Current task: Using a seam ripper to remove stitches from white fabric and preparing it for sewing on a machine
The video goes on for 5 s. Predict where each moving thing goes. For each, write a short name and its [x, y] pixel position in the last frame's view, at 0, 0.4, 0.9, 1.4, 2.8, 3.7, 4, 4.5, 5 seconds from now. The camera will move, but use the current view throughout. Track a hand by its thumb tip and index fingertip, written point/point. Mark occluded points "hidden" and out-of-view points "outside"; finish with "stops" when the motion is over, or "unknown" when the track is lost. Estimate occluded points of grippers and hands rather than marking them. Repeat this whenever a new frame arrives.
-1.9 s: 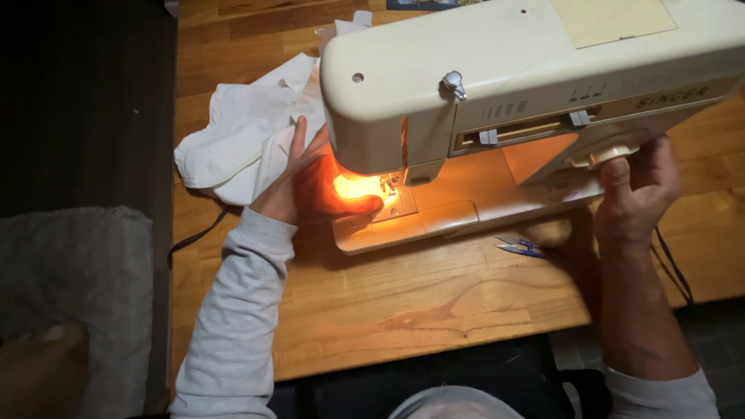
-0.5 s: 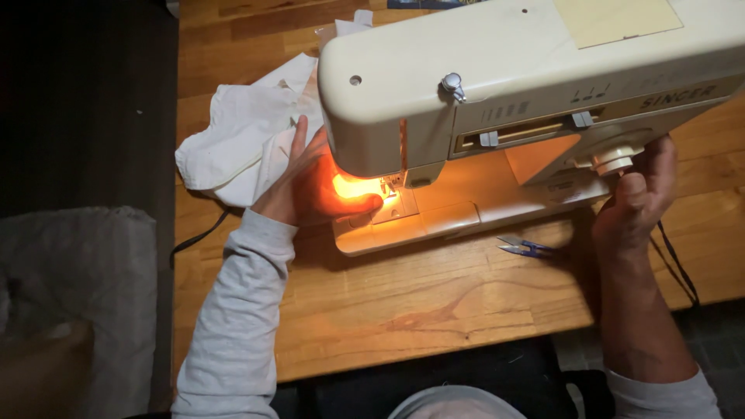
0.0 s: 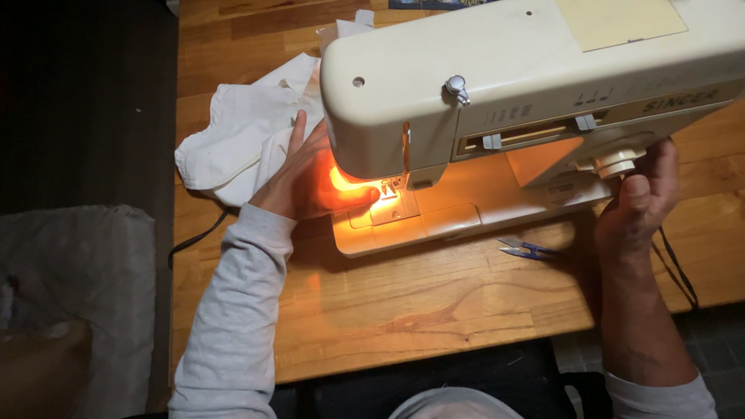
left hand: [370, 196]/[383, 139] [328, 153]/[362, 105] [294, 81]/[363, 62] [393, 185]/[384, 150] [375, 183]/[353, 166] [368, 196]/[353, 203] [369, 188]/[355, 192] [360, 193]/[347, 213] [359, 190]/[346, 207]
right hand: [636, 178]/[636, 135] [637, 180]/[641, 126] [635, 176]/[636, 131] [477, 202]/[474, 184] [421, 174]/[426, 178] [465, 219]/[460, 204] [407, 143]/[419, 151] [716, 77]/[680, 44] [731, 76]/[733, 99]

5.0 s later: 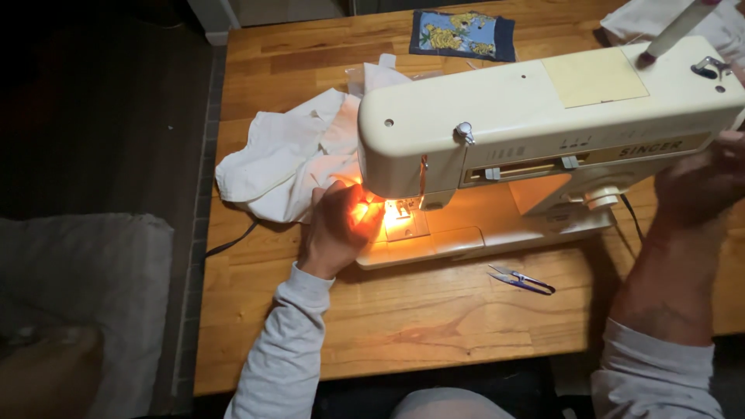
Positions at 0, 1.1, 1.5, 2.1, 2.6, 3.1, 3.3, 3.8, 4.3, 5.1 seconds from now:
white fabric piece: [297, 157] [297, 154] [299, 153] [311, 180] [320, 204] [324, 213] [319, 204] [309, 198] [309, 201] [323, 211]
blue thread snips: [523, 280] [409, 241] [385, 223] [407, 298] [471, 361] [489, 362] [490, 357] [481, 357] [482, 358] [494, 373]
left hand: [380, 207]/[367, 222] [359, 216]/[361, 198] [357, 218]/[356, 196] [384, 296]/[384, 265] [411, 313]/[399, 311] [425, 299]/[412, 298] [401, 269]/[387, 267] [400, 246]/[376, 253] [409, 246]/[376, 254] [473, 356]/[461, 326]
right hand: [712, 126]/[715, 145] [413, 257]/[414, 234] [387, 245]/[398, 232] [380, 306]/[387, 291] [438, 358]/[443, 359] [462, 365]/[475, 375] [464, 360]/[470, 369] [454, 363]/[473, 373] [454, 367]/[473, 372] [471, 358]/[473, 352]

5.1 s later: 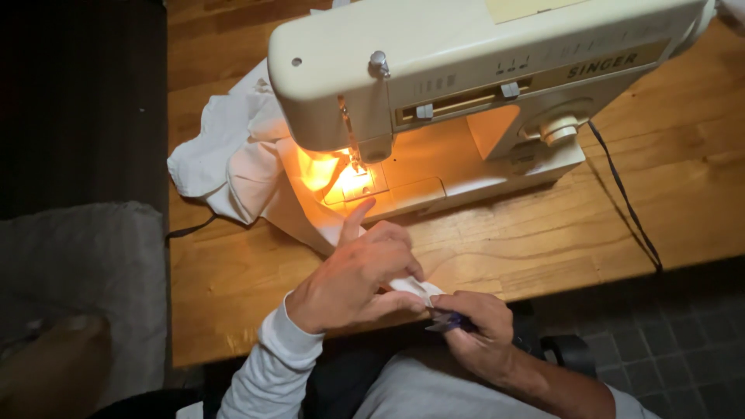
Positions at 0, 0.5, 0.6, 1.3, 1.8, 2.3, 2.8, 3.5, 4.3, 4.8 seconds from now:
white fabric piece: [265, 175] [268, 169] [273, 171] [275, 169] [273, 170] [258, 175] [243, 168] [243, 223] [300, 253] [347, 256]
blue thread snips: [449, 321] [447, 307] [445, 308] [441, 289] [440, 292] [426, 302] [443, 284] [502, 248] [521, 261] [600, 243]
left hand: [426, 307]/[416, 279] [408, 276]/[410, 283] [405, 280]/[409, 285] [407, 278]/[412, 283] [404, 277]/[411, 283] [388, 275]/[397, 274] [348, 248]/[332, 235] [172, 290]/[173, 221] [358, 299]/[328, 277] [385, 286]/[381, 292]
right hand: [435, 309]/[436, 303] [440, 320]/[439, 296] [438, 321]/[437, 298] [441, 302]/[435, 284] [441, 303]/[433, 288] [424, 299]/[417, 273] [447, 266]/[431, 251] [503, 241]/[491, 218] [519, 254]/[506, 242] [577, 240]/[582, 238]

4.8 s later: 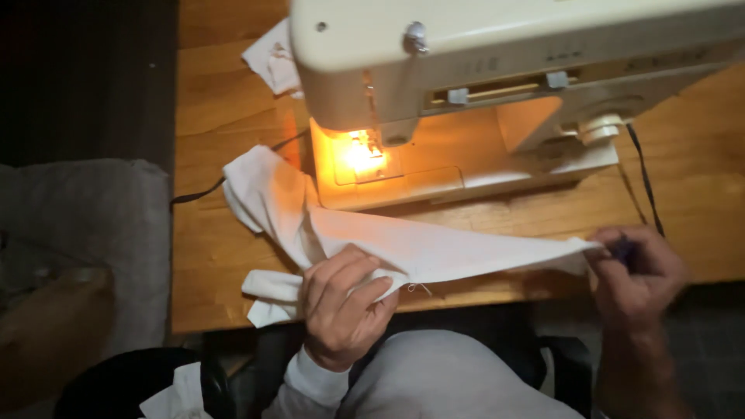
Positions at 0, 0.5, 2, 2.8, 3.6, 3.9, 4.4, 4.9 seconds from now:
white fabric piece: [355, 239] [350, 237] [352, 239] [342, 243] [352, 249] [340, 247] stops
blue thread snips: [620, 249] [579, 221] [448, 272] [479, 249] [483, 334] [442, 296] [435, 305] [448, 305]
left hand: [393, 275]/[389, 281] [407, 273]/[410, 253] [401, 264]/[411, 264] [408, 282]/[412, 274] [395, 302]/[396, 305] [398, 307]/[395, 308] [395, 309]/[393, 309] [386, 298]/[390, 305]
right hand: [595, 244]/[602, 242] [568, 229]/[570, 230] [450, 285]/[442, 277] [446, 257]/[447, 252] [486, 346]/[477, 330] [452, 315]/[452, 293] [446, 321]/[445, 301] [433, 334]/[437, 296]

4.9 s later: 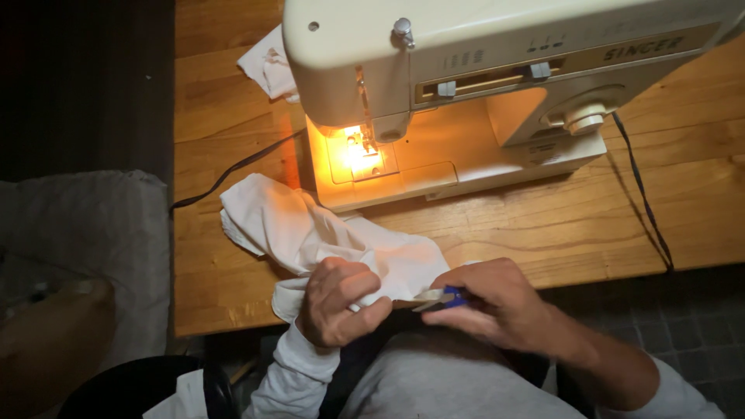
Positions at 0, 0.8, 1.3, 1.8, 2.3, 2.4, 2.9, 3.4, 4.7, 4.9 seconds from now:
white fabric piece: [332, 242] [333, 241] [328, 233] [310, 229] [308, 229] [307, 229] [305, 233] [340, 268] [342, 275] [341, 276]
blue thread snips: [443, 298] [428, 290] [456, 261] [457, 254] [460, 257] [451, 259] [436, 258] [450, 263] [481, 232] [476, 253]
left hand: [383, 293]/[386, 300] [393, 294]/[386, 294] [387, 272]/[389, 257] [390, 251]/[394, 261] [388, 246]/[390, 260] [387, 247]/[389, 260] [391, 252]/[387, 263] [371, 271]/[379, 232] [283, 290]/[285, 283] [248, 290]/[247, 293]
right hand: [430, 327]/[432, 290] [428, 300]/[427, 295] [430, 276]/[432, 272] [430, 262]/[436, 273] [423, 271]/[421, 261] [413, 282]/[412, 262] [405, 273]/[406, 271] [414, 280]/[418, 278] [458, 259]/[464, 257] [470, 306]/[488, 277]

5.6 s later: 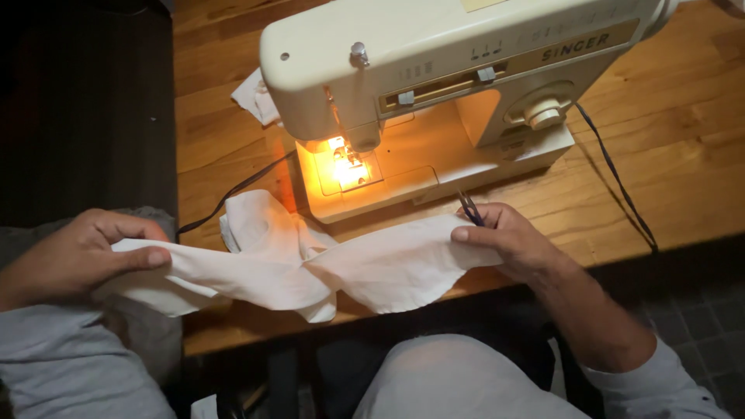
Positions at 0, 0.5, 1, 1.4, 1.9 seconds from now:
white fabric piece: [309, 268] [311, 268] [305, 268] [316, 266] [283, 255]
blue thread snips: [470, 209] [491, 214] [491, 212] [484, 217] [477, 205]
left hand: [168, 255]/[162, 272] [181, 260]/[168, 275] [179, 268]/[172, 278] [252, 284]/[251, 248] [411, 231]/[416, 209]
right hand: [455, 236]/[465, 240] [472, 235]/[475, 229] [466, 235]/[469, 228] [458, 236]/[456, 228] [451, 223]/[451, 224]

